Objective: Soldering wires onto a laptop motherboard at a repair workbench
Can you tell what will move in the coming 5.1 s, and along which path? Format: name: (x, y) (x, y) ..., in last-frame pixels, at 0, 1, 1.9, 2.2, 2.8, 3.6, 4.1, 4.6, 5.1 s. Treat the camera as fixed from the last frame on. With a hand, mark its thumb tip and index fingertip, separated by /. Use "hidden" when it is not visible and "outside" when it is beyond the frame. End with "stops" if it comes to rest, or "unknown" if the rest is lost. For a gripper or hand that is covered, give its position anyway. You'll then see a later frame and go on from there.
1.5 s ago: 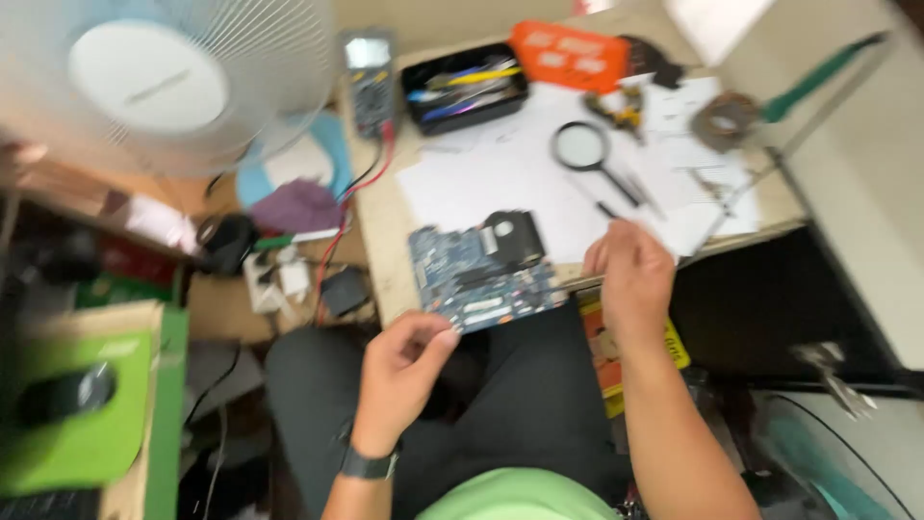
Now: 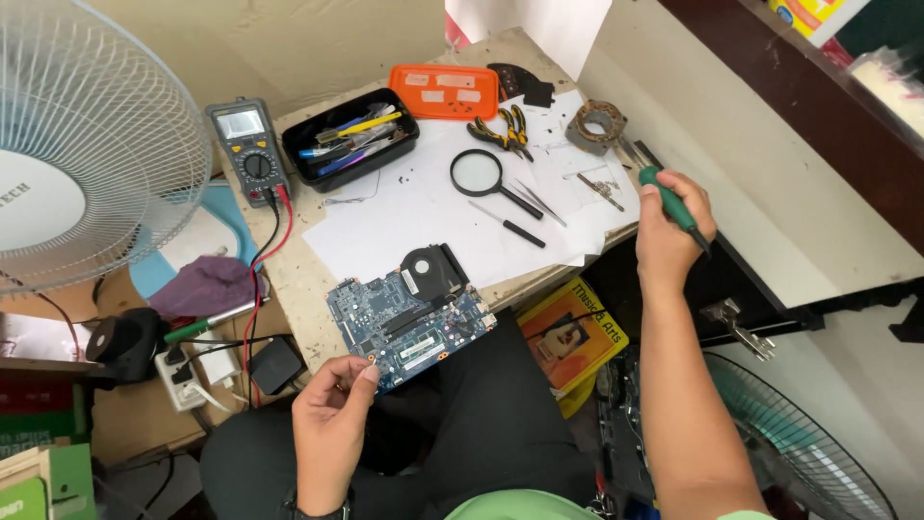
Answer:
green-handled soldering iron: (664, 192) (618, 224) (467, 278) (457, 274) (450, 268) (452, 266) (448, 269) stops
left hand: (370, 369)/(374, 374) (359, 353)/(364, 352) (361, 310)/(363, 299) (365, 304)/(365, 298) (369, 303)/(371, 300) (375, 301)/(376, 303) stops
right hand: (654, 188)/(659, 179) (645, 209)/(631, 226) (484, 282)/(491, 265) (475, 276)/(485, 265) (468, 264)/(478, 257) (471, 264)/(480, 257) (465, 267)/(475, 260) stops

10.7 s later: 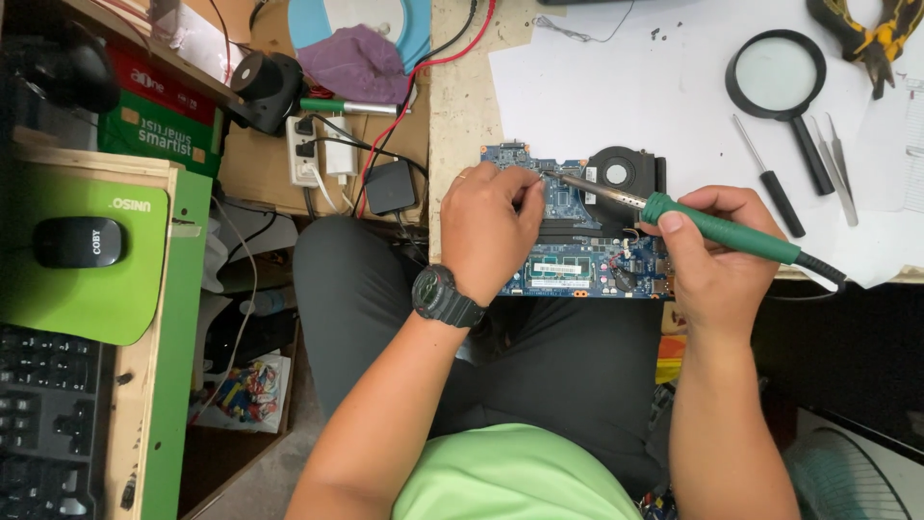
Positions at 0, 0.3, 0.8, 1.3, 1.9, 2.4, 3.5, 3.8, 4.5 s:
green-handled soldering iron: (663, 209) (673, 211) (682, 206) (681, 207) (681, 207) (682, 205) (689, 184) (674, 210) (686, 270)
left hand: (536, 186)/(537, 189) (536, 185)/(537, 189) (537, 185)/(536, 188) (536, 185)/(537, 189) (536, 186)/(537, 187) (536, 185)/(537, 186) (530, 211)/(543, 188) (495, 236)/(489, 200) (487, 297)/(479, 235)
right hand: (671, 209)/(685, 206) (684, 210)/(696, 207) (695, 207)/(705, 204) (694, 209)/(707, 203) (693, 210)/(707, 204) (696, 208)/(708, 203) (682, 224)/(700, 197) (626, 276)/(664, 224) (660, 292)/(653, 279)

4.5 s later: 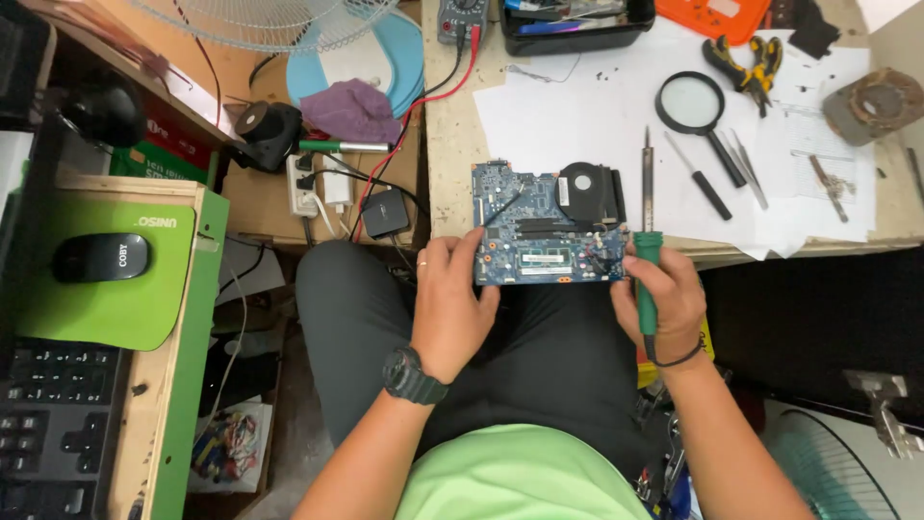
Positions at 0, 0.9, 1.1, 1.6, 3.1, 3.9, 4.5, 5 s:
green-handled soldering iron: (648, 247) (576, 281) (589, 280) (641, 207) (641, 202) (650, 210) (704, 212) (866, 252)
blue laptop motherboard: (549, 225) (521, 229) (523, 227) (527, 224) stops
short black wire: (502, 208) (475, 190) (486, 190) hidden hidden hidden hidden (492, 197)
left hand: (486, 286)/(478, 229) (438, 218)/(458, 183) (477, 209)/(473, 183) (510, 184)/(504, 182) (519, 185)/(525, 177) (531, 187)/(526, 188) (534, 188)/(527, 185) (717, 171)/(729, 178)
right hand: (630, 271)/(623, 255) (534, 312)/(557, 290) (545, 321)/(569, 293) (616, 230)/(626, 218) (643, 235)/(634, 221) (653, 243)/(642, 228) (703, 247)/(690, 227) (853, 293)/(853, 269)

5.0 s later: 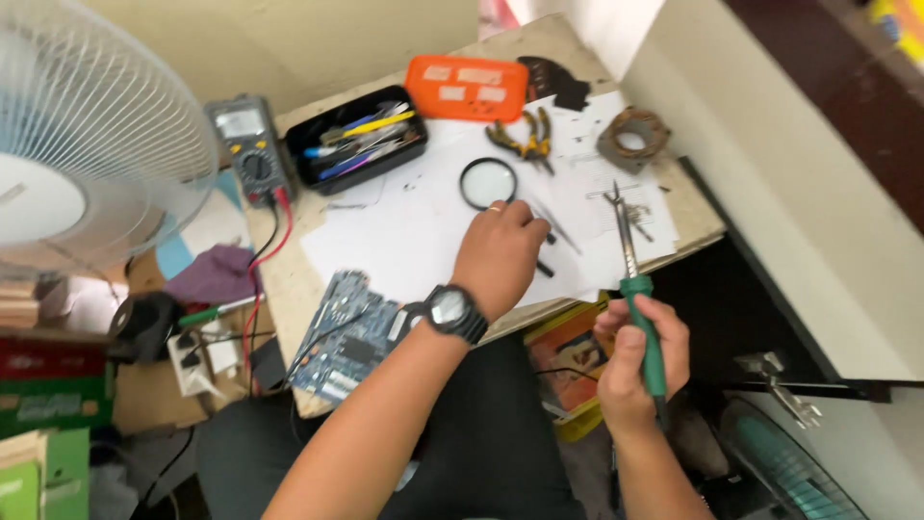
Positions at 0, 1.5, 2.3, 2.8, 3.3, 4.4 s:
green-handled soldering iron: (637, 289) (550, 311) (485, 297) (473, 290) (468, 291) (464, 289)
thin silver solder wire: (354, 205) hidden (336, 325) (347, 315) (354, 311) (361, 309)
left hand: (519, 241)/(531, 245) (361, 209)/(366, 210) (321, 333)/(326, 333) (336, 320)/(341, 320) (348, 314)/(351, 307) (352, 312)/(355, 308)
right hand: (635, 333)/(641, 303) (554, 352)/(558, 318) (494, 303)/(496, 285) (483, 278)/(484, 281) (475, 277)/(478, 283) (471, 274)/(476, 282)

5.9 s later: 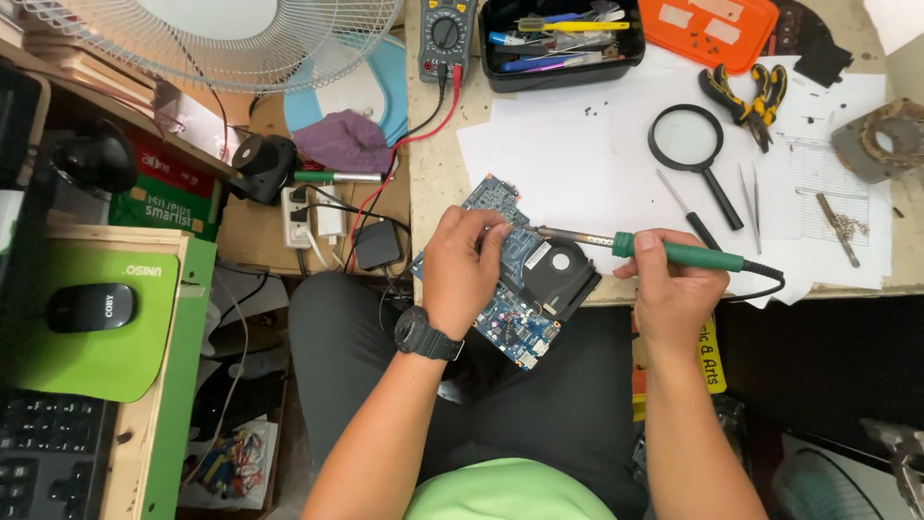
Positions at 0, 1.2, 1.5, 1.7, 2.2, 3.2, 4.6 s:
thin silver solder wire: (518, 228) (518, 227) (518, 228) (518, 228) (519, 227) hidden (492, 128)
left hand: (502, 224)/(500, 222) (500, 222)/(500, 220) (501, 222)/(499, 220) (502, 223)/(500, 220) (502, 221)/(500, 221) (464, 143)/(480, 131) (490, 231)/(487, 230)

